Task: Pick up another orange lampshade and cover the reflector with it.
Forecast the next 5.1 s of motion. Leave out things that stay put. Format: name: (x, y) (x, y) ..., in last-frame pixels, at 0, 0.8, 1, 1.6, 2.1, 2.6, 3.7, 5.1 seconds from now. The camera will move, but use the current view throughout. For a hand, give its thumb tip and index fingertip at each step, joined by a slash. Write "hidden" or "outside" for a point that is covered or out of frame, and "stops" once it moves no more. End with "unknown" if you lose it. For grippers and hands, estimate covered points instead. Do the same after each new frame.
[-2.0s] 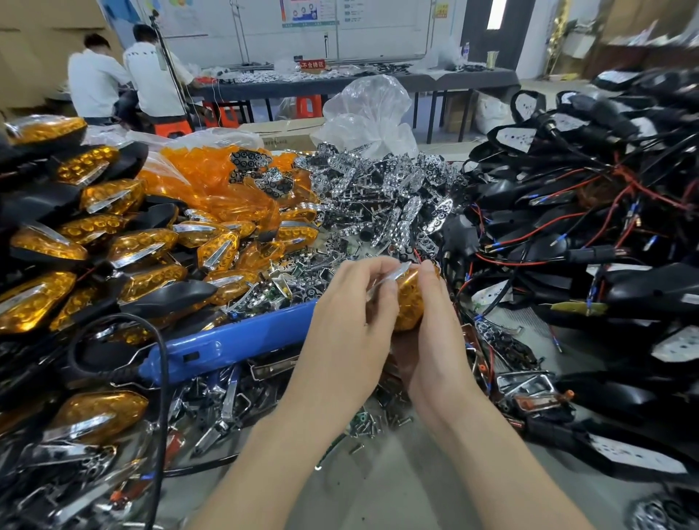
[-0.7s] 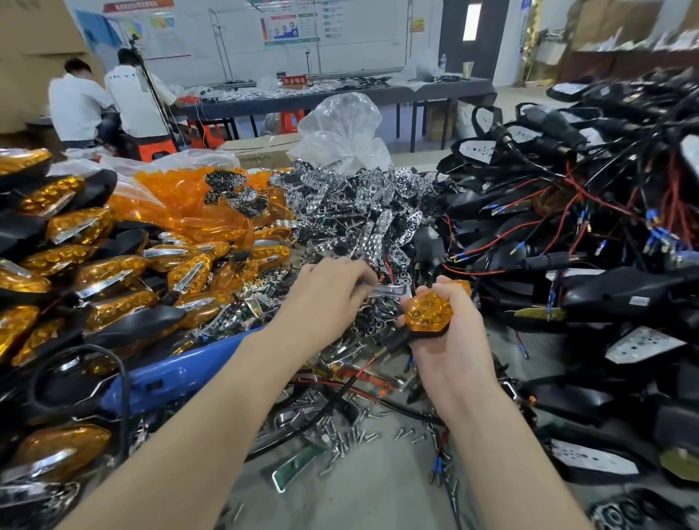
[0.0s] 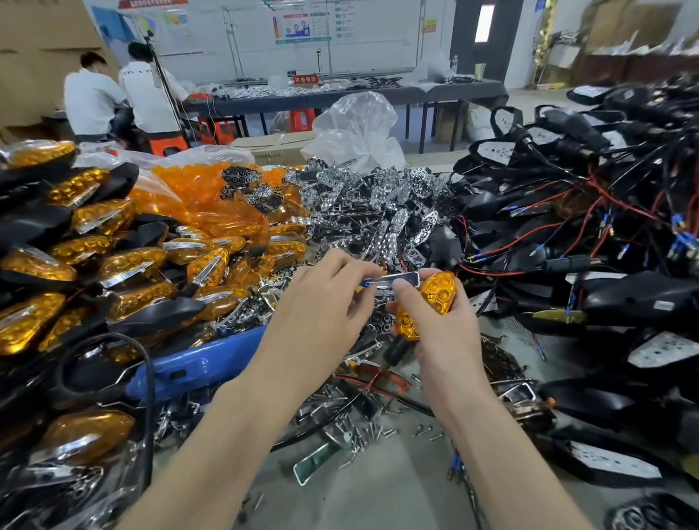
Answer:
black turn signal with orange lampshade: (424, 307) (420, 311) (413, 310) (403, 309) (401, 309) (403, 306) (382, 318) (394, 319)
chrome trim strip: (390, 281) (396, 297) (384, 280) (387, 294) (391, 295) (386, 305) (373, 315) (390, 311)
left hand: (373, 286)/(380, 273) (395, 301)/(409, 282) (386, 286)/(396, 265) (386, 305)/(389, 276) (390, 304)/(396, 274) (391, 309)/(401, 282) (370, 306)/(394, 317) (389, 325)/(375, 326)
right hand: (393, 277)/(413, 271) (398, 286)/(396, 279) (395, 279)/(393, 277) (411, 269)/(388, 274) (406, 269)/(385, 271) (386, 281)/(383, 278) (378, 283)/(363, 293) (408, 283)/(373, 300)

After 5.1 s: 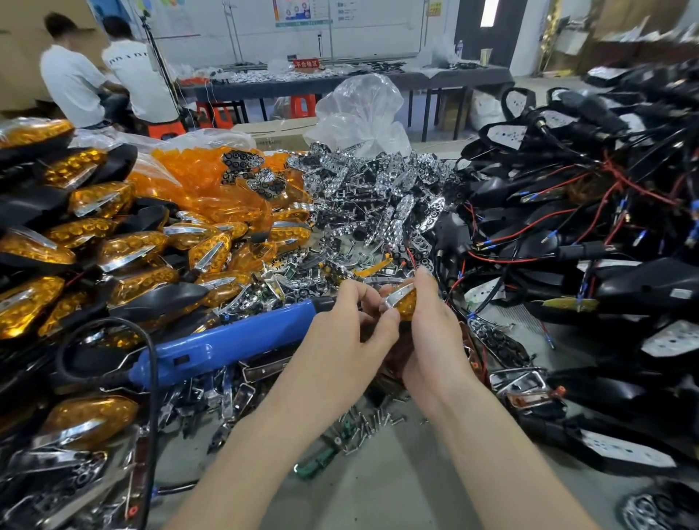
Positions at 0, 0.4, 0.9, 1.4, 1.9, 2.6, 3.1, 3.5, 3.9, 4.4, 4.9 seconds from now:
black turn signal with orange lampshade: (402, 305) (402, 303) (402, 305) (402, 303) (405, 300) (405, 301) (391, 307) (387, 308) (387, 311) (392, 291) (396, 283)
chrome trim strip: (398, 296) (395, 296) (402, 295) (398, 297) (399, 293) (403, 292) (385, 302) (381, 303) (382, 307) (385, 300) (389, 295)
left hand: (397, 310)/(383, 311) (395, 314)/(379, 313) (384, 289)/(389, 307) (401, 316)/(386, 308) (401, 314)/(384, 310) (396, 298)/(387, 313) (387, 297)/(412, 286) (389, 307)/(412, 294) (388, 313)/(408, 297) (387, 300)/(406, 281) (389, 296)/(402, 271)
right hand: (416, 268)/(379, 286) (416, 266)/(386, 278) (418, 265)/(381, 284) (413, 269)/(381, 288) (421, 261)/(396, 269) (417, 262)/(395, 273) (401, 264)/(380, 274) (396, 267)/(378, 276) (394, 271)/(379, 280) (391, 252)/(374, 267) (396, 259)/(385, 274)

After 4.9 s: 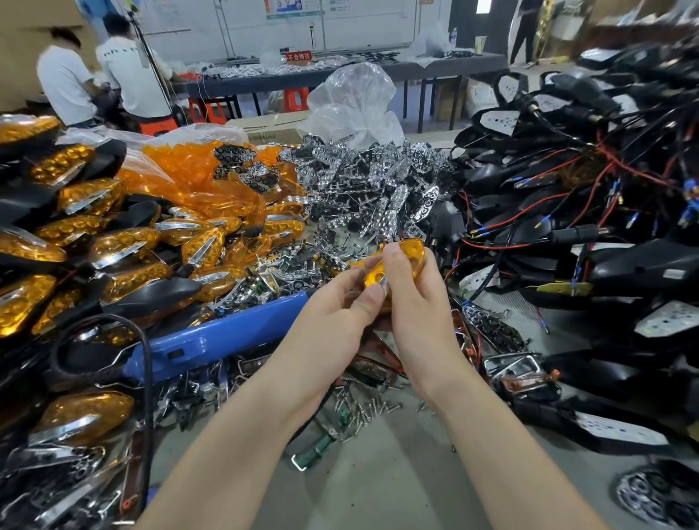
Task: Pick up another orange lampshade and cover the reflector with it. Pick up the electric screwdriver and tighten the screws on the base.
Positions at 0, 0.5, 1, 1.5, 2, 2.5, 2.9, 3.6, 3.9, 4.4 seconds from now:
black turn signal with orange lampshade: (390, 271) (415, 296) (427, 296) (424, 295) (411, 300) (403, 302) (406, 302) (415, 298) (394, 306) (349, 325)
small silver screw: hidden hidden hidden hidden (377, 297) (398, 276) (401, 278) (389, 283) (384, 284) hidden
left hand: (384, 284)/(395, 258) (392, 334)/(392, 303) (382, 416)/(384, 401) (383, 412)/(380, 414) (372, 299)/(380, 294) (392, 275)/(403, 267) (396, 280)/(405, 272) (396, 298)/(417, 272) (331, 306)/(331, 274) (258, 313)/(263, 325)
right hand: (389, 246)/(379, 262) (405, 261)/(410, 265) (418, 259)/(421, 265) (417, 260)/(420, 263) (415, 248)/(410, 272) (398, 266)/(394, 282) (398, 268)/(398, 288) (408, 267)/(404, 284) (385, 267)/(371, 277) (325, 283)/(330, 299)

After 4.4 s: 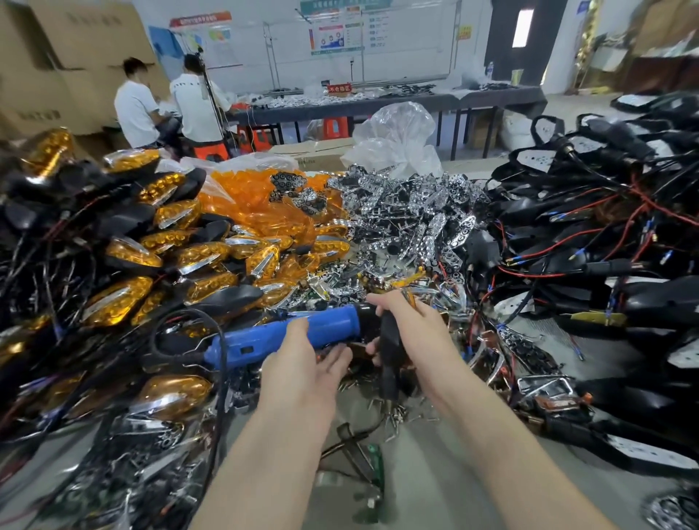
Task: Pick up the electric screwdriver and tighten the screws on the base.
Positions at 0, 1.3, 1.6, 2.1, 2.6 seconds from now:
black turn signal with orange lampshade: (392, 337) (430, 315) (423, 315) (420, 312) (419, 311)
blue electric screwdriver: (297, 332) (285, 200) (291, 208) (294, 216) (295, 218)
small silver screw: hidden (431, 283) (422, 297) (419, 291) (417, 292)
left hand: (313, 321)/(314, 332) (299, 176)/(306, 165) (311, 187)/(305, 180) (315, 191)/(320, 189) (315, 192)/(315, 189)
right hand: (372, 298)/(376, 312) (430, 278)/(429, 294) (427, 276)/(420, 294) (426, 266)/(413, 287) (424, 268)/(414, 289)

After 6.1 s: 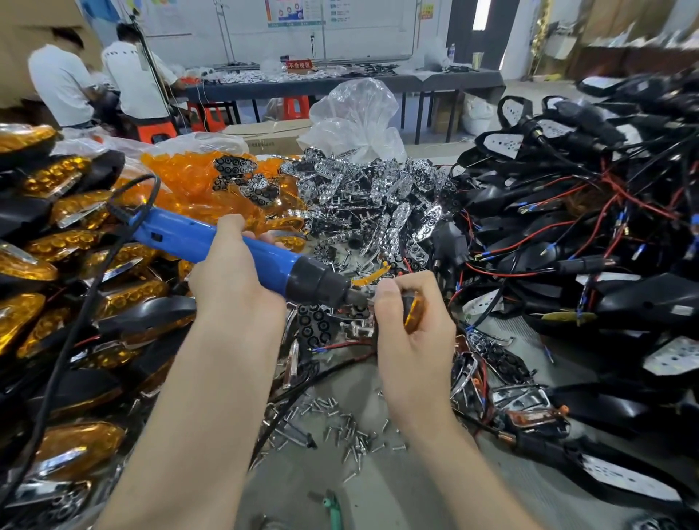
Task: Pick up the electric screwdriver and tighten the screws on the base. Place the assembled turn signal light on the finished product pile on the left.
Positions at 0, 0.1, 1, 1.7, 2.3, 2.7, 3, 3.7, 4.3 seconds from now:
black turn signal with orange lampshade: (408, 311) (400, 315) (394, 295) hidden outside outside outside outside hidden
chrome trim strip: hidden hidden hidden (52, 116) outside hidden hidden hidden hidden
blue electric screwdriver: (238, 258) (235, 258) (258, 300) (244, 305) stops
left hand: (248, 216)/(257, 221) (246, 220)/(246, 228) (250, 284)/(244, 281) outside outside outside outside (331, 259)/(348, 254) (470, 260)/(487, 266)
right hand: (381, 281)/(379, 304) (369, 286)/(371, 303) (419, 244)/(393, 233) (122, 37)/outside outside outside/(5, 73) (60, 129)/(73, 110) (396, 264)/(388, 247) (503, 274)/(506, 255)

